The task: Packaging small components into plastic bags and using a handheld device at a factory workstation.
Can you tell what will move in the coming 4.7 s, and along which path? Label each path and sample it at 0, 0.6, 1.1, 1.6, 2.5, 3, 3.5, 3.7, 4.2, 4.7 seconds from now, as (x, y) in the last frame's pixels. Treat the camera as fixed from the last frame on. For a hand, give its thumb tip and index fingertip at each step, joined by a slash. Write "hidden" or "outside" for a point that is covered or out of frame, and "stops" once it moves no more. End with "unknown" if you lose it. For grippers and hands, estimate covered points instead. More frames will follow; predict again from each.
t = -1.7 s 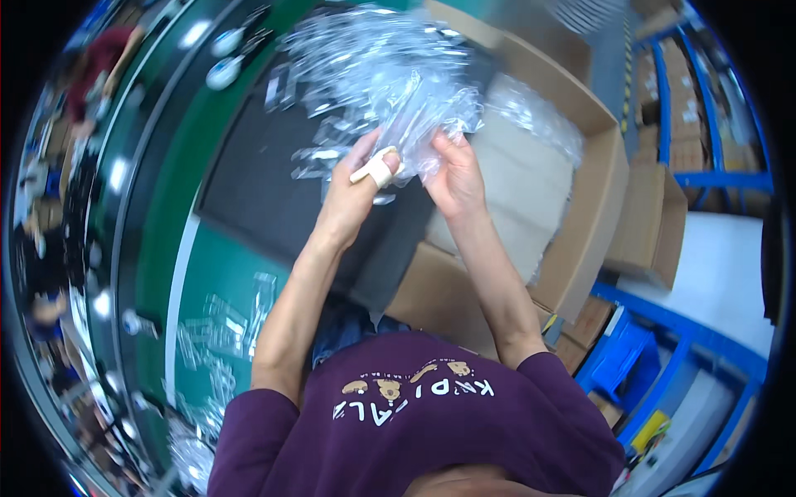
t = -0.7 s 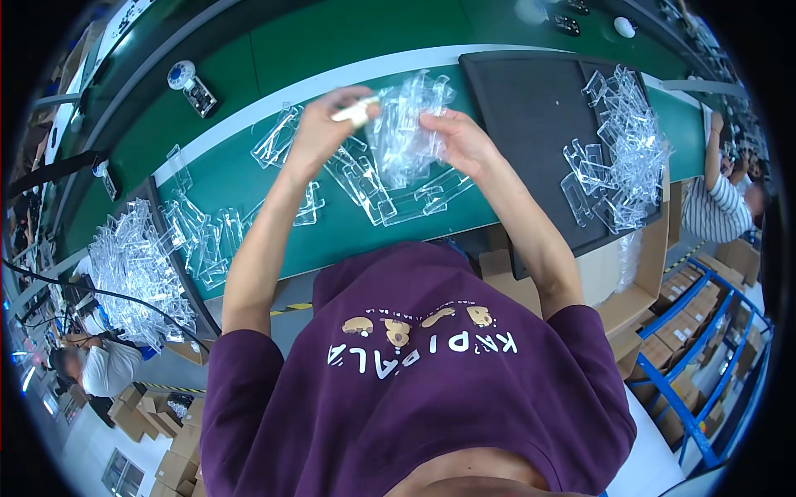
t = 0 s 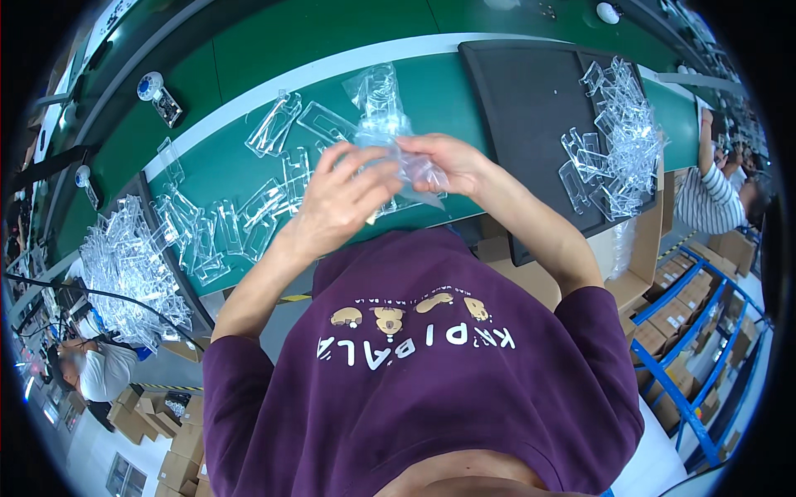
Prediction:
bundle of clear plastic bags: (400, 159) (321, 148) (384, 177) (296, 304) hidden hidden hidden hidden hidden hidden
white and blue handheld fan: hidden hidden outside outside outside outside (321, 23) (314, 18) (321, 31) (273, 72)
clear plastic cover: (170, 162) (170, 162) (170, 162) (170, 162) (170, 162) (182, 161) (407, 16) (440, 32) (324, 26) (248, 87)
left hand: (376, 193)/(392, 182) (263, 140)/(265, 122) (356, 154)/(354, 139) (267, 303)/(263, 293) (200, 267)/(199, 265) (242, 359)/(238, 355) (292, 23)/(276, 42) (303, 5)/(289, 23) (287, 2)/(285, 11) (282, 55)/(296, 44)
right hand: (408, 126)/(388, 143) (412, 130)/(411, 123) (394, 126)/(388, 116) (320, 284)/(305, 277) (266, 100)/(251, 91) (210, 130)/(196, 137) (420, 43)/(421, 29) (447, 58)/(445, 37) (358, 56)/(355, 15) (335, 77)/(320, 35)

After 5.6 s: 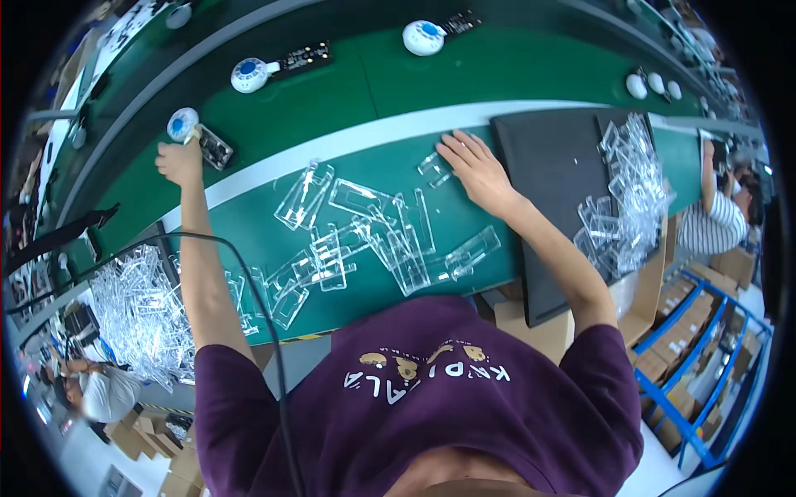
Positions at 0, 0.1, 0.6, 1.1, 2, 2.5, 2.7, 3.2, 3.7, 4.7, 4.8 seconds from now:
white and blue handheld fan: (197, 134) (112, 243) stops
white and blue handheld fan: (274, 68) (274, 68) (278, 76) (311, 145) (298, 106) (152, 178) stops
white and blue handheld fan: (438, 34) (438, 34) (438, 34) (438, 34) (438, 34) (291, 63) (281, 61) (370, 99) (381, 148) (332, 87) (197, 163)
clear plastic cover: (214, 148) (165, 197) (165, 197) (165, 197) (165, 197) (165, 197) (165, 197) (165, 197) (165, 197) hidden hidden
clear plastic cover: (438, 166) (440, 164) (380, 88) (352, 131) (345, 116) (165, 177) stops
clear plastic cover: (424, 221) (424, 221) (424, 221) (424, 221) (424, 221) (419, 211) (449, 196) (391, 127) (412, 160) (350, 98) (348, 103)
left hand: (208, 111)/(194, 122) (217, 95)/(190, 107) (277, 51)/(246, 56) (332, 61)/(301, 59) (296, 82)/(288, 82) (280, 66)/(269, 91) (274, 52)/(258, 71) (351, 49)/(335, 51) (364, 96)/(372, 79) (337, 60)/(305, 53) (403, 66)/(370, 50)
right hand: (462, 164)/(444, 144) (464, 166)/(447, 147) (399, 106)/(410, 66) (373, 135)/(381, 84) (408, 107)/(403, 128) (422, 206)/(437, 202) (451, 185)/(449, 176) (409, 123)/(415, 78) (414, 145)/(424, 94) (486, 246)/(478, 234) (484, 244)/(477, 228)

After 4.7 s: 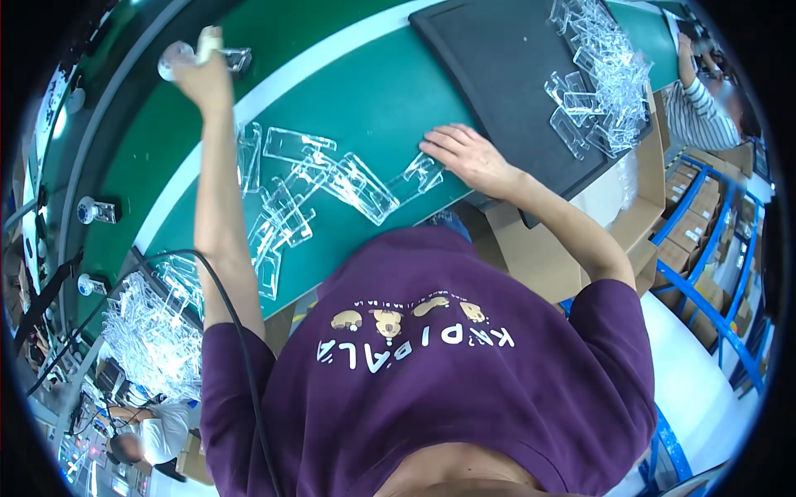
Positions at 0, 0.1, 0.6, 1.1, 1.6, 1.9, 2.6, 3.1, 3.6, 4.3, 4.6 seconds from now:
white and blue handheld fan: (201, 60) (80, 267) stops
white and blue handheld fan: hidden outside outside (329, 26) (314, 36) (297, 64) (162, 90) (88, 235) stops
white and blue handheld fan: hidden hidden outside outside outside outside outside outside (318, 10) (264, 50) (268, 74)
clear plastic cover: (231, 60) (215, 65) stops
clear plastic cover: (423, 168) (423, 152) (439, 97) (433, 17) (335, 60) (332, 71) (158, 107) (103, 205) stops
clear plastic cover: (300, 147) (300, 147) (300, 147) (300, 147) (300, 147) (300, 147) (281, 149) (374, 101) (387, 17) (315, 47) (325, 55)
left hand: (228, 34)/(198, 42) (290, 9)/(258, 10) outside outside/(273, 0) (301, 17)/(293, 15) (326, 38)/(317, 32) (183, 70)/(163, 86) outside outside (267, 25)/(276, 14) (298, 43)/(274, 35)
right hand: (446, 153)/(431, 142) (445, 152)/(431, 137) (438, 116)/(430, 94) (403, 53)/(404, 1) (359, 73)/(358, 20) (389, 20)/(377, 26) (294, 143)/(294, 122) (404, 110)/(395, 89) (402, 25)/outside (341, 57)/(330, 12) (368, 9)/(345, 20)

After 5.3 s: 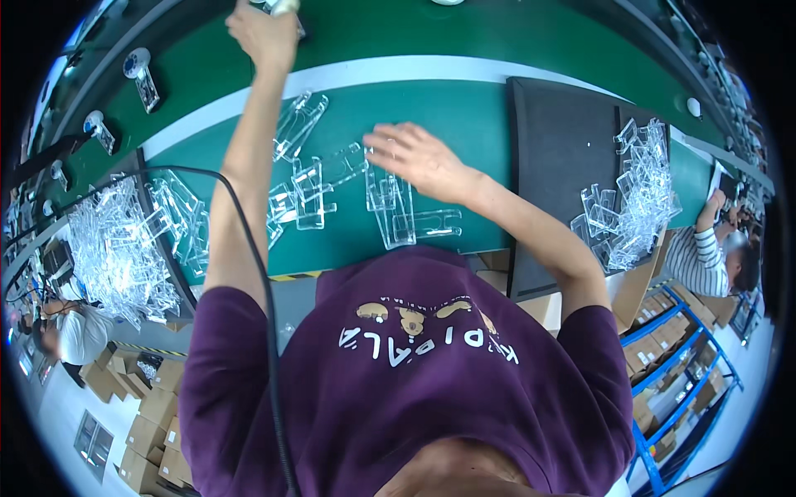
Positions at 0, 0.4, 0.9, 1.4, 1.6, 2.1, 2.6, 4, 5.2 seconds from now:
white and blue handheld fan: (281, 12) (58, 208) stops
white and blue handheld fan: (448, 2) outside (400, 4) (361, 56) (394, 61) (415, 60) (419, 129) hidden hidden
clear plastic cover: (328, 46) (259, 37) (259, 37) (259, 37) (259, 37) (259, 37) (259, 37) hidden hidden
clear plastic cover: (381, 178) (454, 152) (451, 145) (453, 137) (423, 99) (433, 93) (463, 140) hidden hidden
left hand: (289, 2)/(265, 7) outside outside (307, 4)/(327, 4) (348, 6)/(356, 7) (384, 22)/outside (457, 140)/(451, 91) (617, 260)/(623, 238) (614, 259)/(621, 233)
right hand: (401, 159)/(380, 152) (480, 156)/(466, 145) (465, 153)/(443, 143) (468, 166)/(457, 129) (430, 126)/(452, 78) (423, 123)/(453, 74) (518, 104)/(478, 101) (603, 291)/(599, 299) (601, 288)/(600, 296)

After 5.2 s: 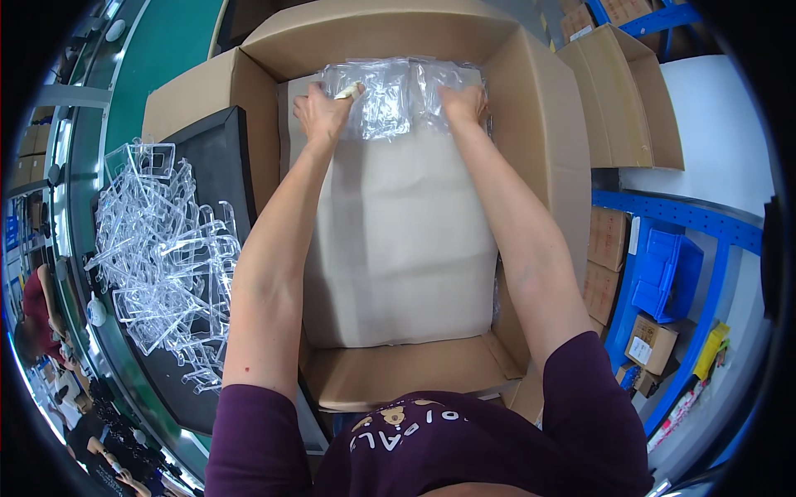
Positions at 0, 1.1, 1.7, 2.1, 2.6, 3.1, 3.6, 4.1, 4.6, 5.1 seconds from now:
bundle of clear plastic bags: (398, 97) (342, 111) (239, 488) outside (255, 492) outside outside outside outside outside
left hand: (363, 93)/(314, 88) (360, 131)/(328, 101) unknown
right hand: (445, 92)/(469, 85) (346, 106)/(345, 91) (223, 485)/(222, 475) outside/(229, 490) (238, 487)/(237, 487) outside outside outside outside outside

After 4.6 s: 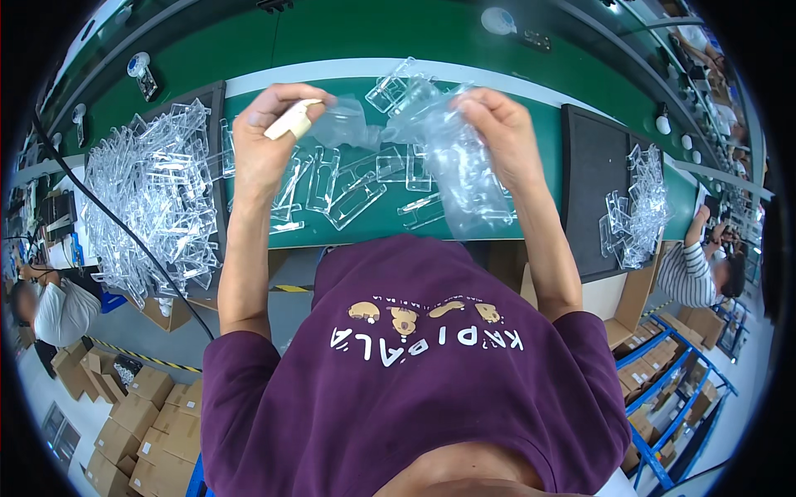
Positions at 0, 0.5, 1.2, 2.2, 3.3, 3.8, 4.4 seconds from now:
bundle of clear plastic bags: (448, 155) (371, 203) (287, 179) (284, 180) (361, 224) (347, 288) hidden
left hand: (322, 113)/(322, 100) (377, 198)/(363, 132) (280, 156)/(295, 142) (295, 140)/(289, 121) (385, 173)/(375, 121) (341, 290)/(343, 259) (217, 260)/(210, 262)
right hand: (461, 109)/(450, 110) (360, 164)/(352, 160) (443, 179)/(444, 163) (552, 145)/(551, 135) (494, 167)/(495, 164) (367, 232)/(339, 215) (315, 120)/(313, 117)

